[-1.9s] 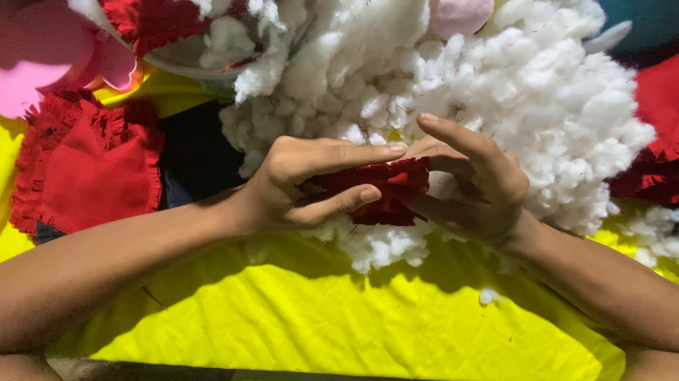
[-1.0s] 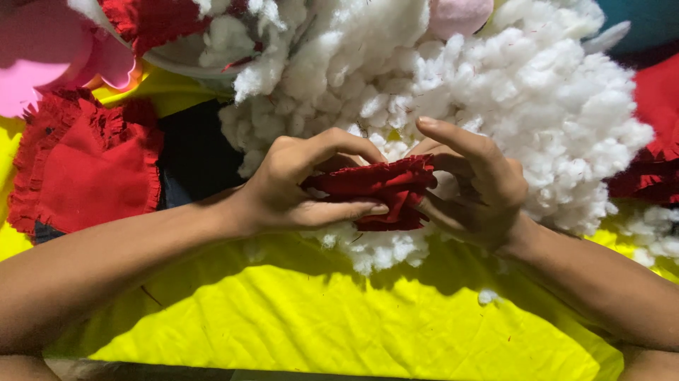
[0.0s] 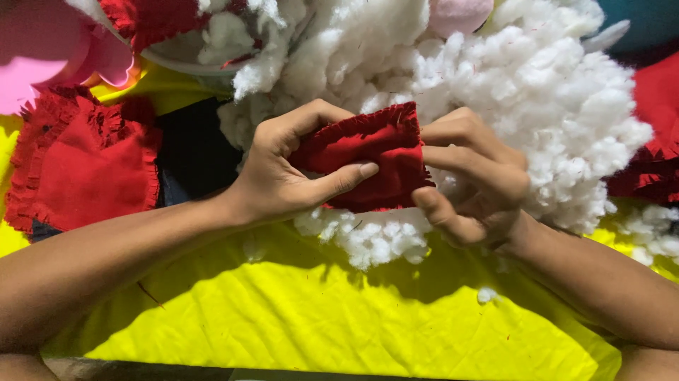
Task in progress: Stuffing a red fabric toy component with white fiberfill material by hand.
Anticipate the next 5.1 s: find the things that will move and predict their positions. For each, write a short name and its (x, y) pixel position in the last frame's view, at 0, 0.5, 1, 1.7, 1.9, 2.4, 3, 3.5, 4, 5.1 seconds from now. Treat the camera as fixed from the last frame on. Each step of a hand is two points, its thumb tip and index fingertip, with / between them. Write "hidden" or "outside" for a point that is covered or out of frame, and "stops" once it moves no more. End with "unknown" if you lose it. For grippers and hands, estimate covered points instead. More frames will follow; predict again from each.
red frayed fabric pouch: (367, 159) (367, 159) (363, 167) (366, 178) (366, 174) (368, 175) (364, 161) (345, 115) (368, 195) (371, 179)
left hand: (369, 168)/(360, 132) (368, 166)/(360, 125) (368, 172)/(368, 164) (359, 166)/(380, 143) (357, 153)/(376, 149) (363, 167)/(348, 177) (342, 141)/(355, 134) (293, 103)/(311, 94) (357, 172)/(368, 170) (351, 158)/(365, 149)
right hand: (421, 189)/(405, 154) (408, 196)/(399, 160) (399, 185)/(391, 158) (389, 193)/(396, 191) (390, 192)/(396, 181) (392, 184)/(397, 177) (409, 173)/(411, 154) (389, 161)/(398, 160) (409, 170)/(412, 148) (460, 176)/(462, 169)

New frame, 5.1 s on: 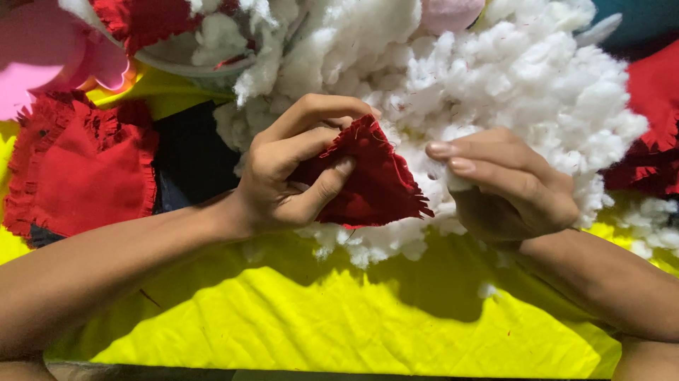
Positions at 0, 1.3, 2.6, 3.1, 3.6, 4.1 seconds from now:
red frayed fabric pouch: (366, 178) (360, 188) (353, 189) stops
left hand: (345, 158)/(360, 149) (356, 168)/(371, 149) (367, 180)/(372, 161) (361, 177)/(370, 164) (379, 200)/(378, 172) (367, 193)/(370, 172)
right hand: (454, 174)/(456, 167) (398, 196)/(387, 189) (395, 179)/(388, 167) (377, 193)/(379, 175) (390, 196)/(388, 183) (394, 209)/(389, 179)

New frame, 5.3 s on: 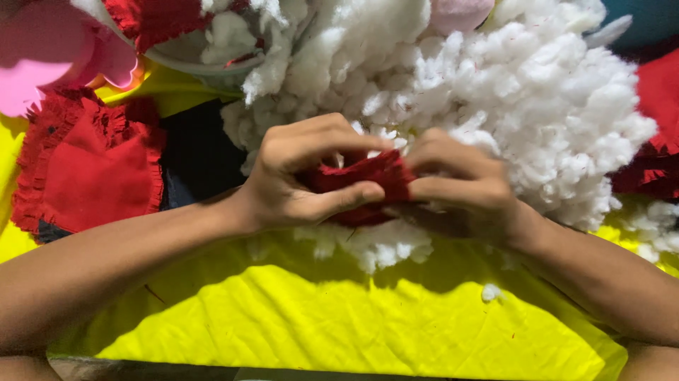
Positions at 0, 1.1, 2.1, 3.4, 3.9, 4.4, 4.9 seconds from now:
red frayed fabric pouch: (361, 185) (362, 145) (366, 154) (354, 138) (357, 137) (363, 143) (368, 152)
left hand: (380, 192)/(383, 143) (362, 174)/(353, 102) (360, 164)/(362, 125) (335, 147)/(333, 106) (342, 147)/(340, 106) (350, 153)/(350, 118) (354, 163)/(353, 121)
right hand: (398, 208)/(412, 191) (401, 184)/(422, 169) (416, 184)/(429, 191) (455, 165)/(473, 132) (430, 163)/(424, 154) (422, 166)/(454, 124) (426, 167)/(437, 148)

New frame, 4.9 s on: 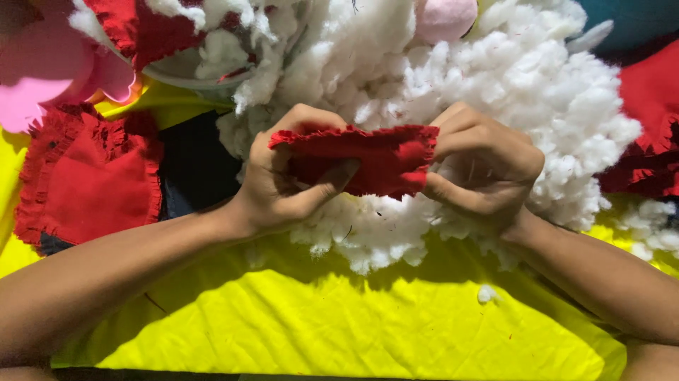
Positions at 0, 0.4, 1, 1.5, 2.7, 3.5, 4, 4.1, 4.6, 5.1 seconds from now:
red frayed fabric pouch: (361, 160) (354, 151) (364, 168) (373, 171) (378, 198) (357, 154) (358, 166) (358, 155) (358, 172) (333, 143)
left hand: (348, 171)/(345, 131) (344, 165)/(339, 125) (351, 172)/(357, 146) (354, 183)/(369, 147) (365, 207)/(385, 181) (347, 161)/(356, 141) (369, 190)/(365, 171) (361, 173)/(369, 151) (361, 185)/(381, 143) (334, 146)/(325, 143)
right hand: (417, 173)/(427, 155) (421, 172)/(425, 157) (410, 178)/(438, 125) (406, 177)/(418, 101) (408, 203)/(409, 138) (423, 162)/(459, 142) (404, 168)/(414, 164) (419, 165)/(416, 162) (444, 227)/(360, 173) (413, 192)/(397, 147)

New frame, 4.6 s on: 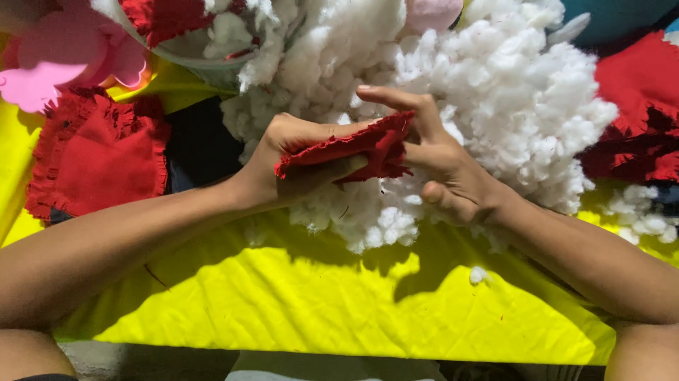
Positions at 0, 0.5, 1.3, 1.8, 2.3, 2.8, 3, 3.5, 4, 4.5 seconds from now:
red frayed fabric pouch: (352, 149) (329, 123) (322, 114) (318, 116) (320, 117) (321, 111) (325, 116) (339, 139) (335, 139) (338, 148)
small white fiberfill tuft: hidden hidden (395, 131) (383, 145) (371, 158) (405, 130) (419, 118) (409, 137) (393, 162) hidden
left hand: (356, 163)/(375, 125) (331, 126)/(322, 123) (356, 149)/(324, 104) (360, 161)/(321, 109) (366, 177)/(316, 108) (359, 147)/(322, 101) (358, 155)/(331, 104) (356, 162)/(364, 137) (360, 156)/(351, 123) (356, 171)/(360, 135)
right hand: (431, 191)/(355, 151) (405, 167)/(389, 125) (406, 144)/(425, 147) (364, 176)/(389, 116) (377, 157)/(382, 156) (396, 135)/(401, 126) (441, 115)/(447, 106) (412, 137)/(432, 135) (389, 165)/(405, 158) (393, 162)/(397, 155)

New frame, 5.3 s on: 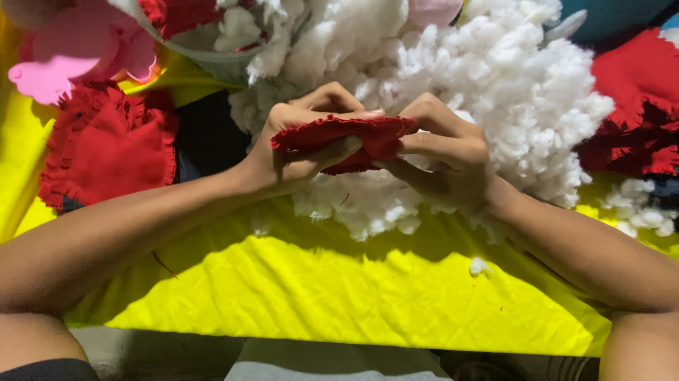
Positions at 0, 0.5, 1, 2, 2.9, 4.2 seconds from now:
red frayed fabric pouch: (345, 140) (363, 133) (367, 125) (359, 133) (333, 83) (326, 89)
left hand: (356, 142)/(377, 115) (365, 148)/(363, 104) (360, 139)/(362, 107) (356, 134)/(362, 116) (355, 121)/(308, 29) (330, 112)/(341, 124)
right hand: (382, 157)/(388, 145) (406, 144)/(405, 135) (406, 140)/(452, 104) (394, 162)/(422, 91) (393, 134)/(386, 145) (430, 145)/(444, 122)

